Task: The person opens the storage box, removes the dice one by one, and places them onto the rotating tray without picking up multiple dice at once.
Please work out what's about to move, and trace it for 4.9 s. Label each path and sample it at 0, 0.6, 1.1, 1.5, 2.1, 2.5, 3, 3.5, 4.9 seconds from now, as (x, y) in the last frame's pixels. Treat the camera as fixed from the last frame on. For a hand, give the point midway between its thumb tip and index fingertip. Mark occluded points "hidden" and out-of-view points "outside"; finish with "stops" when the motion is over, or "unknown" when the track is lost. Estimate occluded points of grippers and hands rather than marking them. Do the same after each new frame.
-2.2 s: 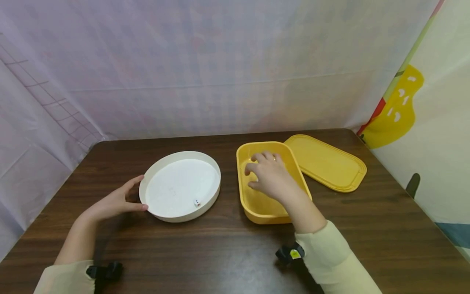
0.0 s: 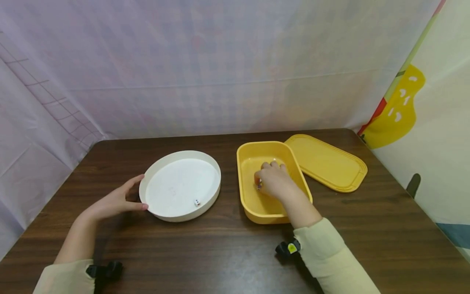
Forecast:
small white die: (259, 185) (259, 184) (259, 182) (257, 182) (251, 181) (249, 180) (240, 181) (231, 185) (209, 183)
right hand: (264, 186) (264, 186) (263, 184) (260, 182) (255, 181) (253, 180) (246, 182) (237, 186) (216, 183)

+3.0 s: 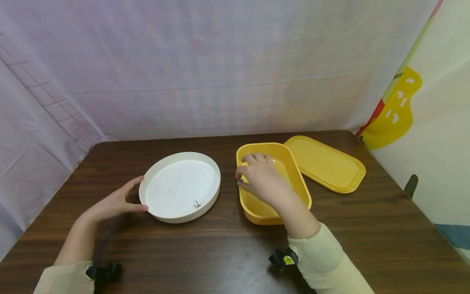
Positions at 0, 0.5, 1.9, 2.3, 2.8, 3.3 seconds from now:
small white die: (240, 182) (231, 186) (209, 184) (204, 184) (204, 188) (204, 195)
right hand: (246, 183) (237, 187) (216, 184) (211, 185) (210, 187) (209, 189)

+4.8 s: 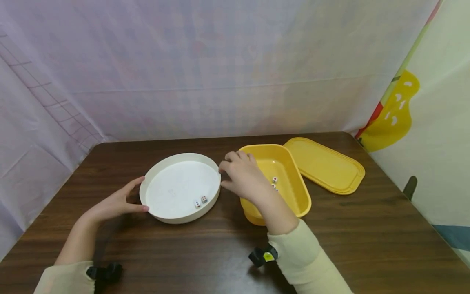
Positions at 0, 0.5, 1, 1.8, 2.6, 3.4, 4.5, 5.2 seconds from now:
right hand: (228, 178) (238, 177) (249, 177) (260, 180) (263, 182) (264, 187) stops

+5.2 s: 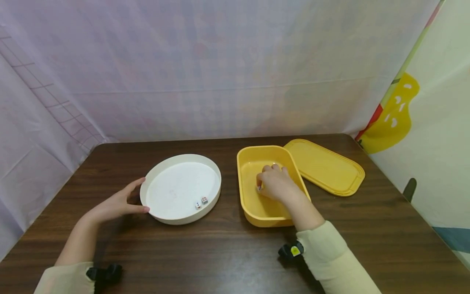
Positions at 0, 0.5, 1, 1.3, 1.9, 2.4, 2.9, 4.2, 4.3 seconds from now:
small white die: (259, 189) (258, 188) (256, 187) (255, 186) (250, 185) (246, 186) (238, 186) (212, 187) (210, 187)
right hand: (265, 188) (265, 187) (262, 188) (260, 186) (256, 185) (253, 185) (244, 187) (221, 187) (219, 187)

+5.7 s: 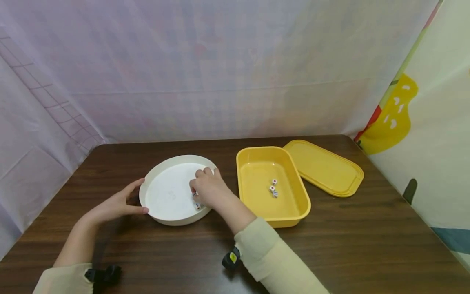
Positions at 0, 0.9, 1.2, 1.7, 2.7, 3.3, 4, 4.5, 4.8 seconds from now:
right hand: (202, 194) (203, 195) (205, 195) (211, 194) (231, 189) (245, 189) (257, 185) (265, 184) (269, 185)

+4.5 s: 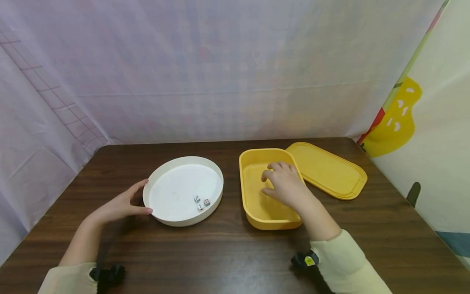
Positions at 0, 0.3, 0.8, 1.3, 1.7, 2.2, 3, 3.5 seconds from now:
right hand: (268, 186) (272, 186) (274, 188) (277, 190) stops

